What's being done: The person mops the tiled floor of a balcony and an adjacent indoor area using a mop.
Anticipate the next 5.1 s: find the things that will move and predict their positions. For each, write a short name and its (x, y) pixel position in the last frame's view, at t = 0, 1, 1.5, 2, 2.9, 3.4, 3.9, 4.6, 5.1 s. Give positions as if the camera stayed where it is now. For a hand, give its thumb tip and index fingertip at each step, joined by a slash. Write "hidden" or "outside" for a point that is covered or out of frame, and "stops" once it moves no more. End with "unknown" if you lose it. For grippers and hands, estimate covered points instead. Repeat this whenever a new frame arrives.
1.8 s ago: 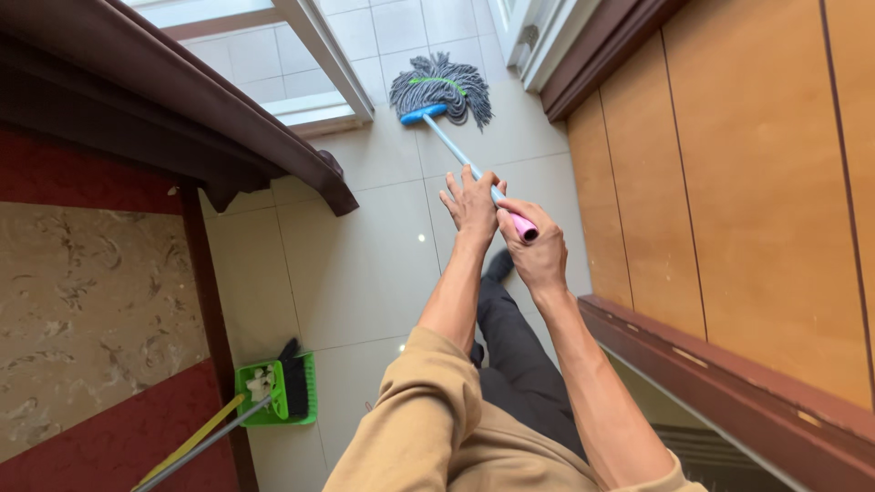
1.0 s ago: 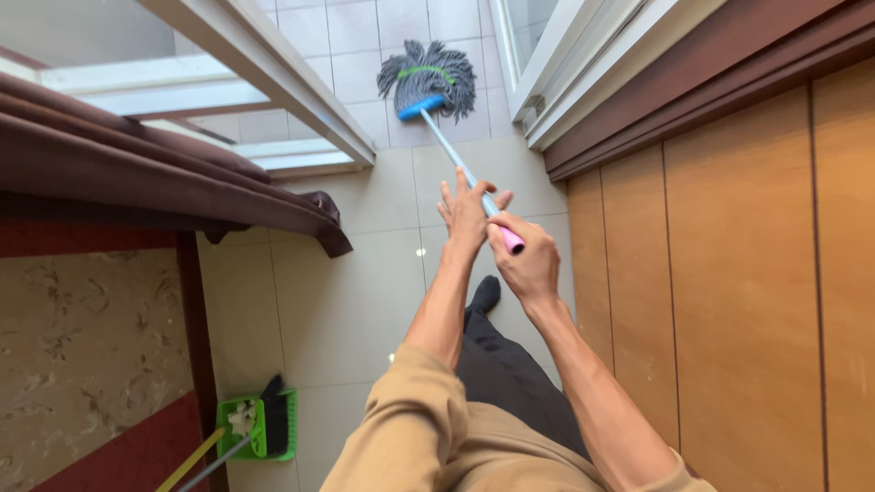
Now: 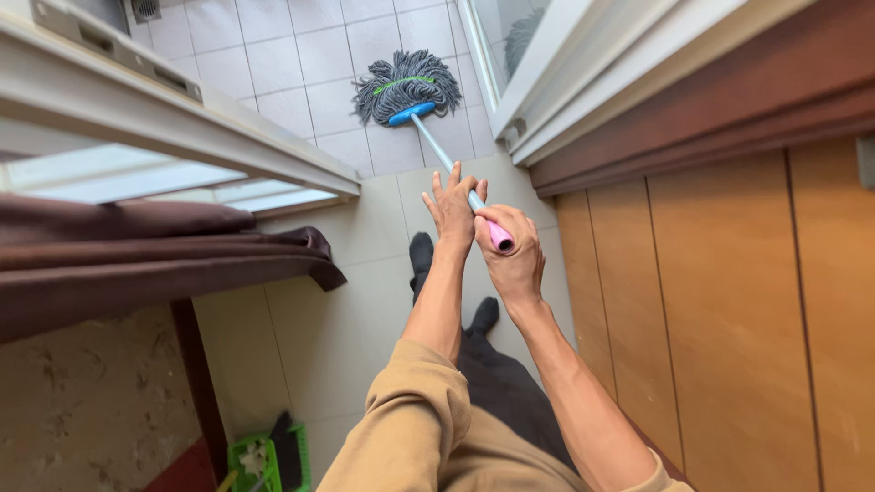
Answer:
gray string mop with light blue handle: (413, 115) (365, 7) (384, 125) (396, 201) (364, 48) (359, 5) (336, 70) (360, 222) (363, 184)
left hand: (486, 183)/(478, 192) (443, 107)/(435, 108) (463, 191)/(454, 193) (470, 255)/(460, 255) (421, 140)/(417, 141) (412, 102)/(406, 102) (402, 165)/(394, 164) (443, 264)/(432, 265) (432, 236)/(424, 237)
right hand: (476, 222)/(478, 214) (398, 123)/(420, 111) (418, 233)/(440, 215) (434, 311)/(452, 286) (388, 164)/(400, 145) (372, 117)/(390, 103) (351, 196)/(373, 177) (400, 325)/(417, 302) (404, 285)/(411, 267)

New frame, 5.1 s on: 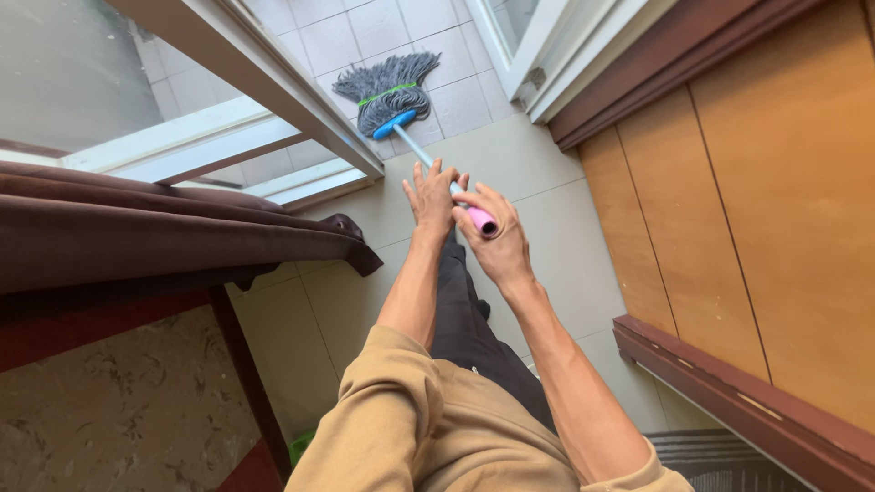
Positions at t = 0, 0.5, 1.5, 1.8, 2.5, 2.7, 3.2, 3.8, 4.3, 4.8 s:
gray string mop with light blue handle: (395, 126) (350, 23) outside (426, 23) (503, 96) (491, 83) (466, 19) outside outside outside
left hand: (467, 179)/(458, 183) (430, 111)/(423, 117) (474, 65)/(453, 49) (528, 105)/(504, 79) (559, 163)/(563, 148) (551, 157)/(553, 149) (530, 115)/(528, 111) outside outside (532, 81)/(528, 60)
right hand: (454, 214)/(458, 196) (410, 128)/(413, 111) (451, 63)/(461, 50) (513, 107)/(519, 91) (589, 171)/(594, 146) (581, 170)/(587, 150) (540, 117)/(545, 99) outside outside (525, 64)/(519, 45)

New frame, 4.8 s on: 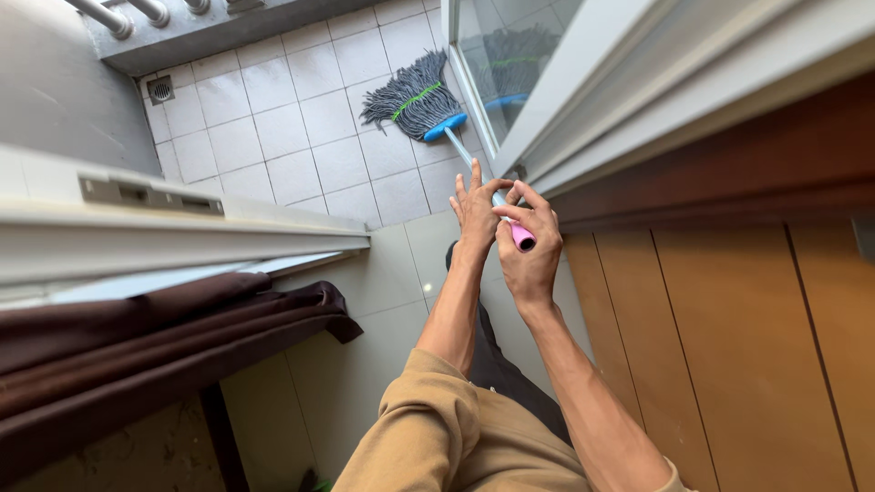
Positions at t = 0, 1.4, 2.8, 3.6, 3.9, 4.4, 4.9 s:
gray string mop with light blue handle: (446, 128) (426, 109) (383, 54) (385, 184) (369, 147) (327, 35) outside
left hand: (515, 204)/(511, 184) (508, 199)/(500, 199) (463, 134)/(455, 141) (481, 221)/(472, 225) (455, 199)/(447, 203) (417, 112)/(411, 119) (390, 58)/(382, 64)
right hand: (502, 225)/(497, 210) (502, 234)/(502, 220) (431, 160)/(436, 149) (475, 270)/(470, 258) (446, 243)/(438, 230) (396, 128)/(391, 116) (363, 64)/(360, 48)

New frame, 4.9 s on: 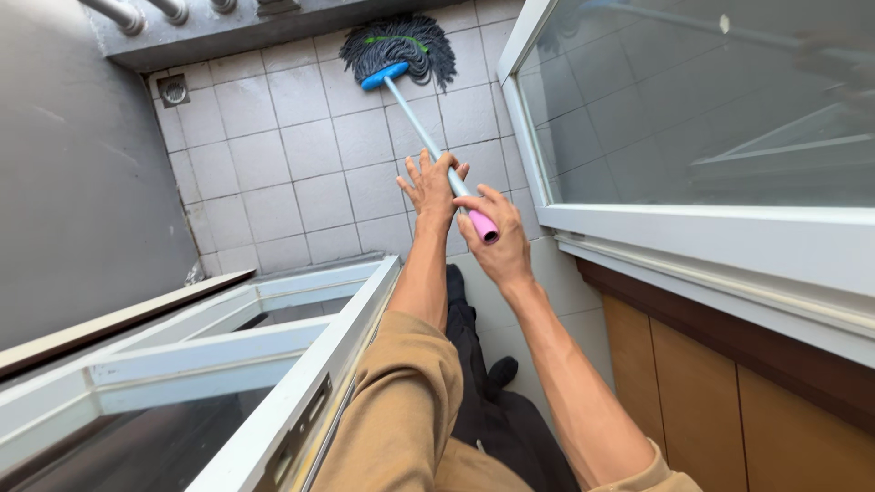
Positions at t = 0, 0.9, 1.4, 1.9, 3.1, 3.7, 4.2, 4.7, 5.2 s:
gray string mop with light blue handle: (386, 78) (452, 307) (453, 335) (391, 252) (343, 117) (428, 298) (466, 367) (414, 297) (368, 214)
left hand: (468, 168)/(457, 170) (560, 320)/(540, 316) (547, 332)/(533, 327) (499, 263)/(490, 266) (446, 189)/(435, 194) (514, 312)/(501, 314) (545, 355)/(532, 357) (507, 312)/(497, 313) (454, 265)/(445, 266)
right hand: (460, 221)/(458, 201) (575, 424)/(575, 402) (588, 456)/(590, 420) (515, 347)/(515, 317) (437, 259)/(438, 235) (530, 445)/(531, 416) outside/(579, 474) (535, 421)/(531, 397) (458, 354)/(458, 330)

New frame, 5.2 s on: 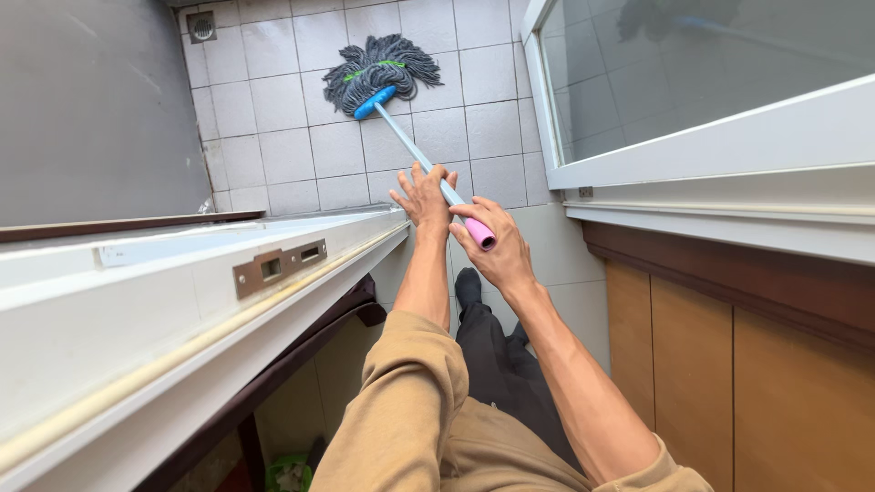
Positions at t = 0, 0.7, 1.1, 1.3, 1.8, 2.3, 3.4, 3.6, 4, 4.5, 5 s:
gray string mop with light blue handle: (376, 104) (436, 190) (469, 308) (478, 347) (473, 333) (448, 205) (466, 225) (488, 279) (532, 375) (532, 335) (520, 211)
left hand: (454, 179)/(446, 181) (517, 251)/(503, 253) (538, 337)/(523, 331) (547, 370)/(531, 359) (526, 380)/(517, 375) (496, 284)/(489, 282) (542, 293)/(526, 275) (564, 334)/(546, 310) (604, 422)/(587, 404) (577, 380)/(568, 372) (567, 278)/(561, 275)
right hand: (451, 230)/(452, 210) (509, 333)/(515, 317) (526, 448)/(534, 436) (539, 489)/(548, 476) (521, 491)/(526, 473) (479, 357)/(485, 342) (521, 364)/(530, 344) (545, 411)/(554, 393) outside (581, 474)/(585, 459) (566, 347)/(574, 334)

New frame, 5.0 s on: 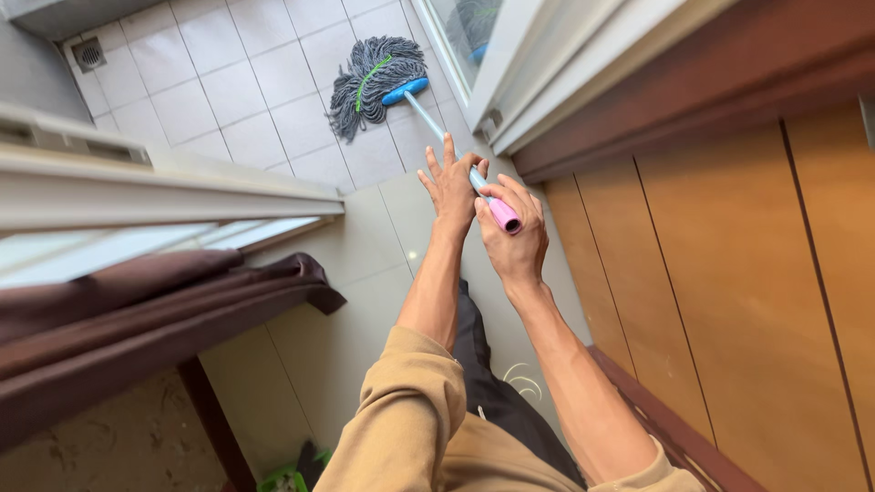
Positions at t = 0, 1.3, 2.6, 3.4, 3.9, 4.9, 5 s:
gray string mop with light blue handle: (406, 93) (422, 103) (443, 104) outside (387, 43) (465, 256) (461, 244)
left hand: (487, 166)/(483, 167) (528, 176)/(508, 167) (533, 159)/(522, 163) (473, 78)/(462, 84) (496, 129)/(485, 134) (548, 268)/(534, 268) (540, 264)/(528, 265)
right hand: (477, 205)/(483, 192) (506, 223)/(509, 213) (546, 195)/(546, 181) (458, 97)/(463, 75) (479, 173)/(494, 148) (573, 352)/(574, 333) (565, 344)/(567, 323)

